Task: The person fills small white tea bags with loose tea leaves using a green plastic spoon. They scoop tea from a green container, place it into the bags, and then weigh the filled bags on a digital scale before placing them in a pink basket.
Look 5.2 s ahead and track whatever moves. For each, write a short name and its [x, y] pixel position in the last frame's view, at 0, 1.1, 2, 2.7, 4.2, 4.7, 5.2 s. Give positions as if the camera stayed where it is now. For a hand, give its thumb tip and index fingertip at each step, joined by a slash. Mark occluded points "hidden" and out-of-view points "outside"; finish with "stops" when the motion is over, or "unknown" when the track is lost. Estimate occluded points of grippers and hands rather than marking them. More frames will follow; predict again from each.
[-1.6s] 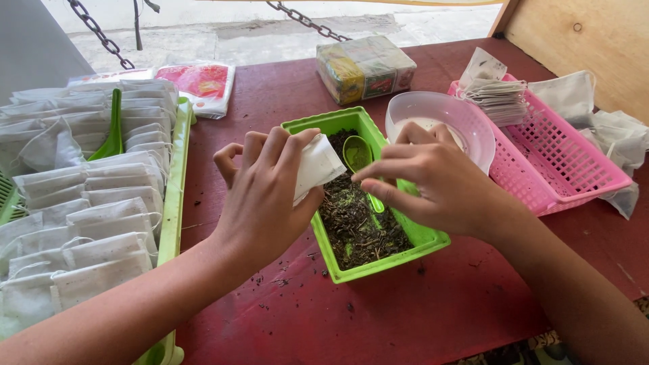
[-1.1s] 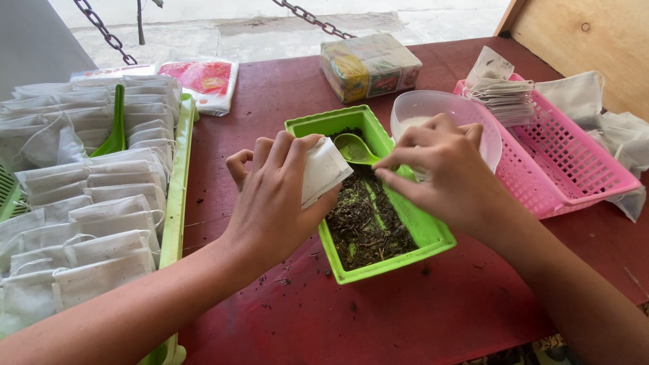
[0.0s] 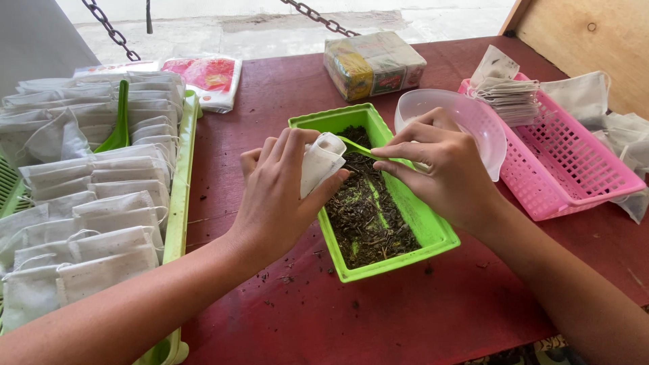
green plastic spoon: [351, 144] [372, 138] [379, 148] [382, 200] [372, 210] [370, 204] [392, 208]
left hand: [345, 175]/[320, 150] [337, 184]/[321, 152] [337, 192]/[321, 156] stops
right hand: [375, 167]/[371, 151] [412, 131]/[395, 121] [403, 143]/[406, 146] [396, 168]/[395, 173] [393, 186]/[383, 193] [388, 177]/[375, 190] [401, 178]/[392, 192]

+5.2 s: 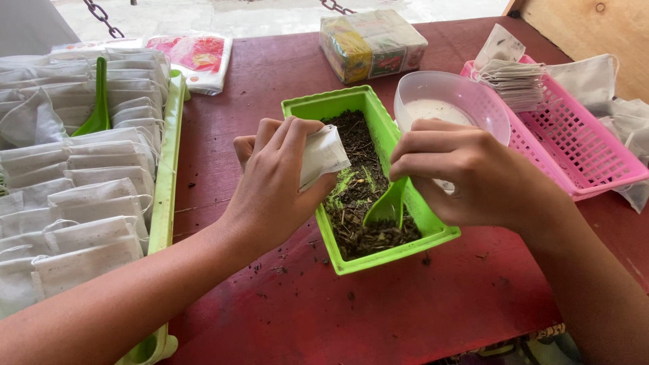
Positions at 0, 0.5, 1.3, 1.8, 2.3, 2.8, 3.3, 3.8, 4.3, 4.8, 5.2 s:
green plastic spoon: [391, 199] [376, 203] [378, 169] [389, 142] [366, 193] [373, 199] [399, 133] [369, 135] [363, 109] [363, 123] [368, 127]
left hand: [335, 181]/[321, 138] [335, 182]/[321, 138] [327, 169]/[314, 132] [322, 170]/[316, 140] [321, 168]/[315, 139] [328, 176]/[319, 141] [336, 185]/[330, 145] [327, 175]/[320, 142] stops
right hand: [402, 167]/[392, 182] [382, 173]/[372, 179] [413, 139]/[389, 133] [431, 113]/[407, 112] [395, 156]/[371, 174] [405, 168]/[378, 180] [457, 97]/[430, 107] [412, 120]/[393, 117] [398, 130]/[383, 113] [400, 135]/[379, 127] [395, 131]/[389, 113]

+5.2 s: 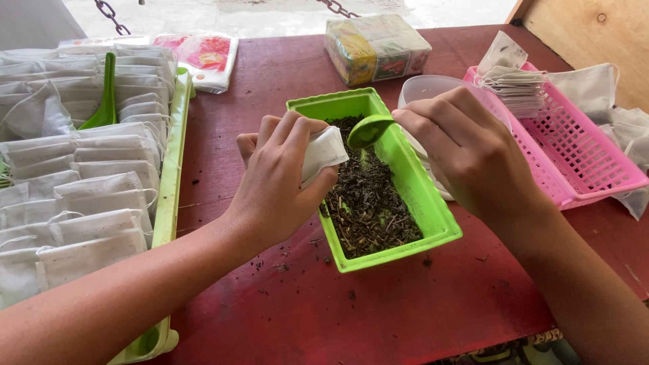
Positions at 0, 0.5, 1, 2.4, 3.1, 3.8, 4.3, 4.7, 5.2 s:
green plastic spoon: [375, 126] [369, 119] [369, 161] [356, 150] [372, 155] [383, 175] [377, 195] [378, 198] [379, 203]
right hand: [402, 130]/[396, 113] [395, 135]/[384, 130] [410, 130]/[396, 140] [386, 161]/[384, 166] [403, 160]/[406, 157] [401, 163]/[407, 158] [396, 183]/[395, 172] [398, 183]/[390, 172] [397, 174]/[389, 173]

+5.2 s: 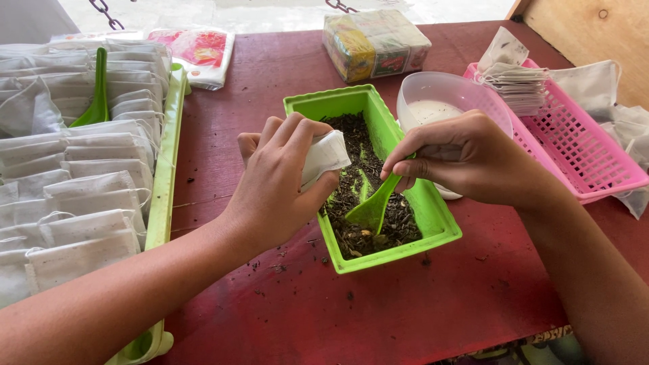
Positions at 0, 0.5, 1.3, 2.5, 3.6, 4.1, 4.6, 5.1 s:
white tea bag: [326, 156] [326, 156] [320, 152] [322, 155] [329, 168] [334, 172] [334, 169] [301, 137]
green plastic spoon: [376, 204] [381, 185] [380, 158] [382, 207] [405, 149] [390, 149] [356, 151] [381, 89]
left hand: [335, 179]/[330, 140] [336, 178]/[330, 140] [329, 169]/[323, 144] [331, 173]/[327, 143] [339, 187]/[340, 155] [344, 199]/[343, 155] [350, 191]/[344, 149] [326, 135]/[326, 127]
right hand: [395, 174]/[387, 173] [407, 146]/[400, 145] [413, 129]/[409, 118] [398, 179]/[387, 178] [444, 96]/[434, 95] [426, 111]/[420, 103] [388, 161]/[409, 144] [431, 102]/[466, 116]

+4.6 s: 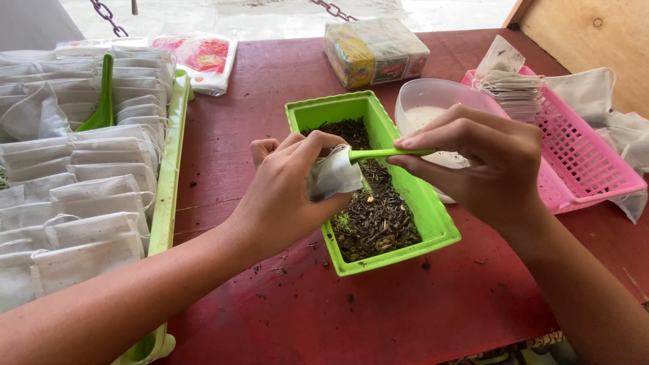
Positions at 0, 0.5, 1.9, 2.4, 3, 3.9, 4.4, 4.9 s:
white tea bag: [335, 172] [302, 141] [359, 133] [352, 125] [367, 128] [355, 145] [356, 150] [353, 142]
green plastic spoon: [356, 155] [380, 95] [366, 181] stops
left hand: [350, 194]/[345, 153] [327, 139]/[327, 131] [352, 179]/[348, 167] [344, 170]/[336, 152] [348, 168]/[338, 158] [356, 177]/[356, 155] [356, 182]/[360, 158] [352, 173]/[354, 153]
right hand: [387, 164]/[407, 148] [429, 107]/[462, 121] [371, 174]/[397, 159] [368, 171]/[380, 149] [377, 165]/[383, 152] [371, 172]/[365, 154] [371, 177]/[400, 175] [363, 183]/[395, 178]

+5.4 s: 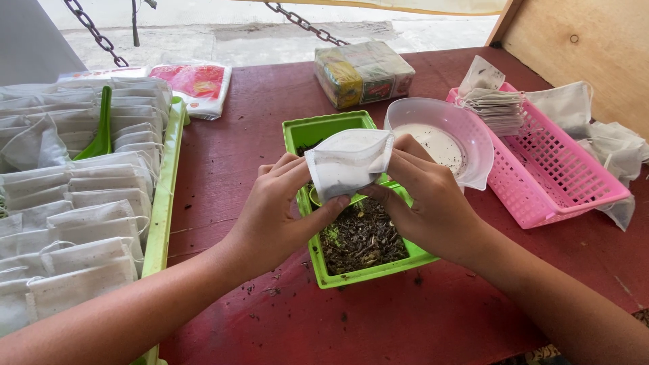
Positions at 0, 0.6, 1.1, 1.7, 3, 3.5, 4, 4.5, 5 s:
white tea bag: [347, 163] [348, 156] [345, 155] [343, 160] [341, 155] [340, 151] [344, 155] [348, 162] [344, 160]
left hand: [345, 201]/[343, 175] [342, 198]/[339, 172] [335, 185]/[339, 172] [335, 186]/[333, 178] [335, 186]/[336, 176] [331, 181]/[332, 166] [336, 186]/[334, 167] [336, 188]/[335, 179] [333, 184]/[333, 167]
right hand: [366, 181]/[353, 166] [363, 184]/[356, 176] [365, 184]/[350, 162] [360, 184]/[352, 169] [370, 177]/[399, 197] [369, 179]/[379, 176] [370, 183]/[377, 175] [372, 190]/[382, 191] [369, 179]/[386, 182]

